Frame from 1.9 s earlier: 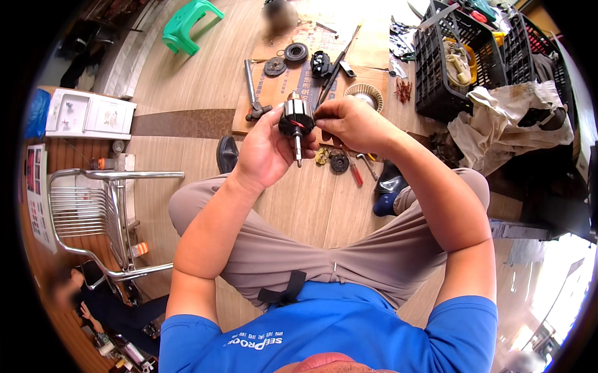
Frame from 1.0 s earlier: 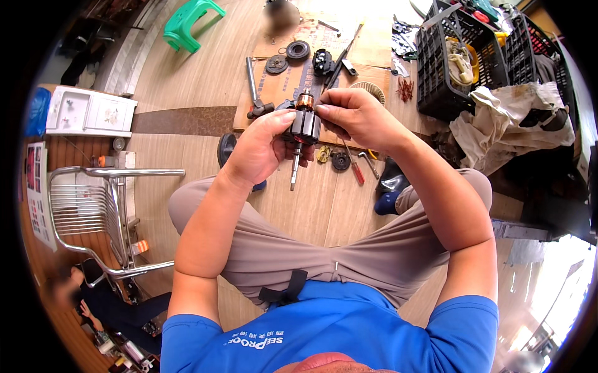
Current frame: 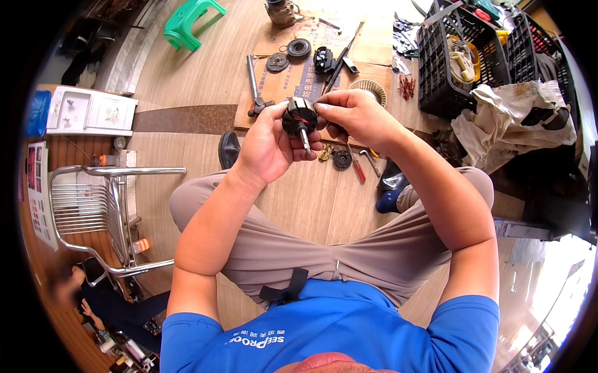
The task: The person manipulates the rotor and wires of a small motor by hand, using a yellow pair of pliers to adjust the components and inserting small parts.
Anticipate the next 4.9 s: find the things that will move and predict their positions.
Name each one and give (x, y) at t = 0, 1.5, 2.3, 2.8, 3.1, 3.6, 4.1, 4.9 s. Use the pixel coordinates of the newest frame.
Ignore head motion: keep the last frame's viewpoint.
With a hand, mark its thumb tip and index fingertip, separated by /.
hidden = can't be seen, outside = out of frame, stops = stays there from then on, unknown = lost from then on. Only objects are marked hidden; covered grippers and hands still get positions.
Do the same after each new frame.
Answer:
motor rotor with copper commutator: (300, 117) (297, 117) (308, 127) (314, 128) (305, 114) (241, 83) (241, 83) (308, 130)
thin copper wire strand: hidden hidden hidden (329, 105) (335, 123) (339, 103) hidden hidden
left hand: (278, 103)/(313, 114) (274, 99)/(312, 115) (290, 113)/(310, 95) (303, 127)/(301, 86) (311, 127)/(291, 84) (220, 86)/(238, 75) (210, 85)/(243, 72) (294, 124)/(296, 89)
right hand: (317, 108)/(315, 118) (316, 119)/(307, 120) (321, 110)/(319, 118) (337, 110)/(331, 109) (347, 122)/(344, 120) (357, 103)/(351, 95) (347, 151)/(338, 110) (319, 111)/(317, 109)

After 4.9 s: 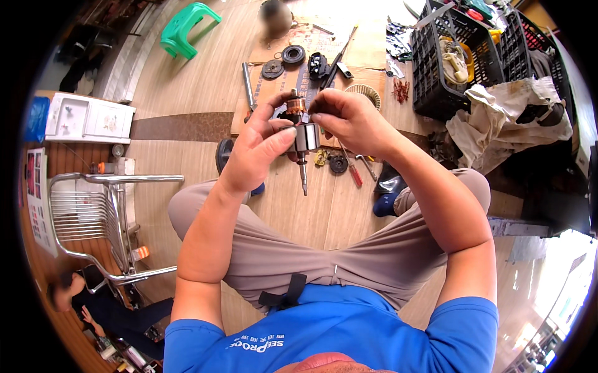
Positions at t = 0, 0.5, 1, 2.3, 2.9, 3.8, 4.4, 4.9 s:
motor rotor with copper commutator: (302, 135) (286, 117) (273, 105) (296, 128) (257, 100) (281, 107) (298, 118) (299, 127)
left hand: (288, 130)/(290, 96) (294, 124)/(273, 89) (276, 107)/(251, 82) (299, 142)/(285, 91) (254, 99)/(231, 75) (259, 106)/(253, 76) (281, 118)/(276, 82) (298, 136)/(288, 91)
right hand: (313, 117)/(311, 115) (331, 123)/(322, 114) (337, 145)/(344, 140) (333, 113)/(328, 106) (336, 143)/(342, 138) (307, 123)/(299, 120) (315, 117)/(313, 113) (329, 111)/(328, 105)

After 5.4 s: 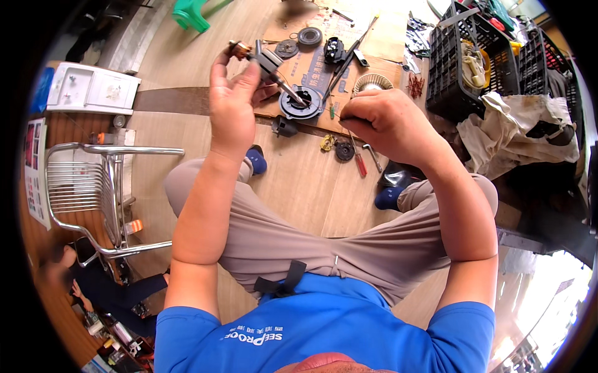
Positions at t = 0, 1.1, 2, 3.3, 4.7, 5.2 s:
motor rotor with copper commutator: (265, 63) (307, 97) (282, 77) (310, 89) (258, 59) (295, 82)
left hand: (255, 64)/(246, 47) (288, 99)/(283, 52) (295, 88)/(271, 50) (284, 86)/(294, 59) (230, 64)/(250, 50) (269, 81)/(280, 55)
right hand: (349, 123)/(350, 117) (329, 95)/(324, 99) (346, 109)/(345, 104) (328, 95)/(321, 81) (343, 111)/(343, 107) (314, 96)/(309, 91)

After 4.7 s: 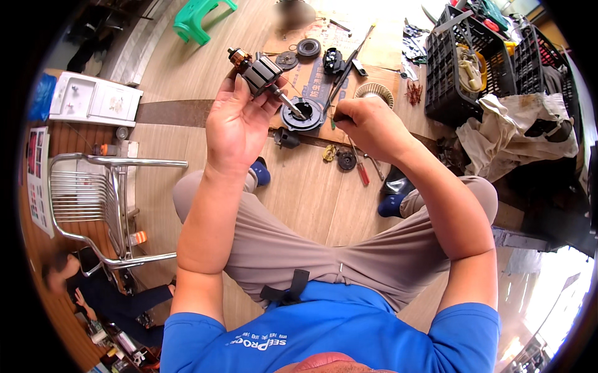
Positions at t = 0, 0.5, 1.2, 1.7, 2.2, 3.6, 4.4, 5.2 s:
motor rotor with copper commutator: (261, 74) (297, 95) (298, 98) (248, 77) (283, 85) (317, 113) (300, 96) (270, 83)
left hand: (233, 79)/(253, 64) (272, 95)/(281, 69) (302, 110)/(295, 79) (225, 82)/(242, 65) (255, 87)/(268, 63) (297, 120)/(306, 79) (302, 106)/(298, 75) (240, 86)/(257, 62)
right hand: (343, 122)/(344, 118) (315, 108)/(310, 103) (347, 106)/(346, 99) (347, 120)/(353, 118) (327, 112)/(321, 98) (346, 102)/(347, 97) (351, 119)/(351, 113) (345, 117)/(346, 108)

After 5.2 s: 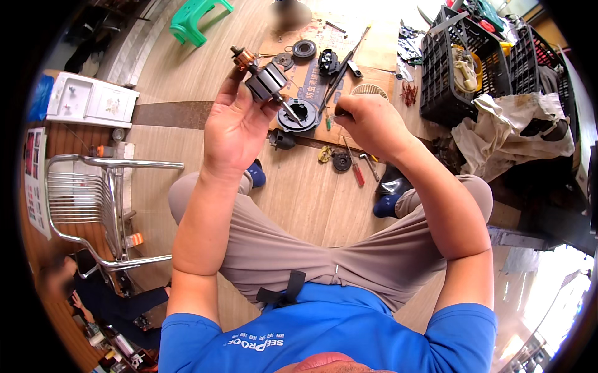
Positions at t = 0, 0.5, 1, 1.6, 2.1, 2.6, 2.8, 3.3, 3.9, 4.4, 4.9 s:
motor rotor with copper commutator: (265, 83) (305, 108) (296, 95) (259, 80) (288, 103) (307, 119) (312, 120) (304, 113) (303, 99) (269, 81) (259, 80)
thin copper wire strand: hidden hidden hidden hidden hidden hidden hidden (327, 110) (332, 110) (346, 89) (357, 169)
left hand: (236, 86)/(253, 63) (290, 121)/(292, 77) (294, 109)/(290, 73) (236, 83)/(253, 69) (257, 96)/(280, 73) (280, 108)/(302, 87) (289, 112)/(306, 89) (288, 104)/(301, 86) (306, 107)/(299, 78) (274, 95)/(262, 63) (257, 93)/(248, 62)
right hand: (340, 118)/(341, 109) (326, 107)/(320, 96) (347, 106)/(348, 100) (357, 120)/(356, 120) (349, 125)/(336, 108) (330, 122)/(316, 107) (333, 117)/(323, 110) (337, 113)/(333, 116) (338, 108)/(333, 118) (360, 85)/(350, 92) (395, 153)/(396, 150)

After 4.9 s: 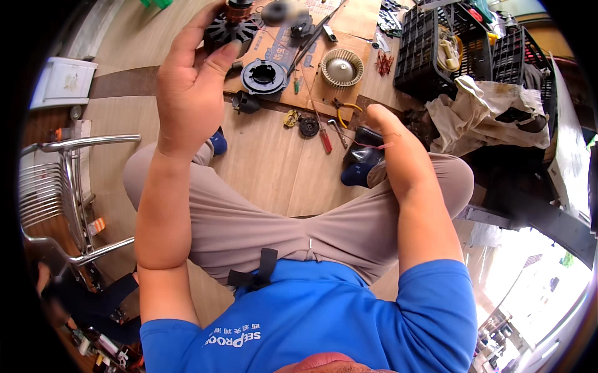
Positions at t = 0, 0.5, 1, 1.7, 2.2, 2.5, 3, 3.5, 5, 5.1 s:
motor rotor with copper commutator: (232, 30) (229, 61) (244, 57) (262, 46) (256, 48) (261, 51) (265, 53) (268, 55) (262, 71) (260, 72)
yellow-handled pliers: (343, 109) (343, 109) (339, 109) (329, 44) (313, 37) (308, 38) (307, 39) (309, 43) (338, 104) (336, 104)
thin copper wire strand: (341, 136) (304, 107) (323, 108) (399, 113) (386, 114) (369, 102) (367, 102) (364, 92) hidden hidden
left hand: (228, 45)/(222, 10) (213, 51)/(221, 38) (229, 46)/(242, 39) (250, 27)/(268, 22) (243, 32)/(261, 31) (249, 35)/(264, 32) (255, 38)/(268, 32) (259, 39)/(270, 38) (253, 52)/(264, 58) (252, 52)/(264, 59)
right hand: (364, 121)/(365, 117) (339, 117)/(349, 102) (344, 115)/(346, 110) (332, 64)/(330, 47) (327, 50)/(326, 12) (322, 51)/(319, 12) (322, 51)/(320, 14) (321, 49)/(323, 26) (331, 126)/(335, 119) (329, 130)/(331, 125)

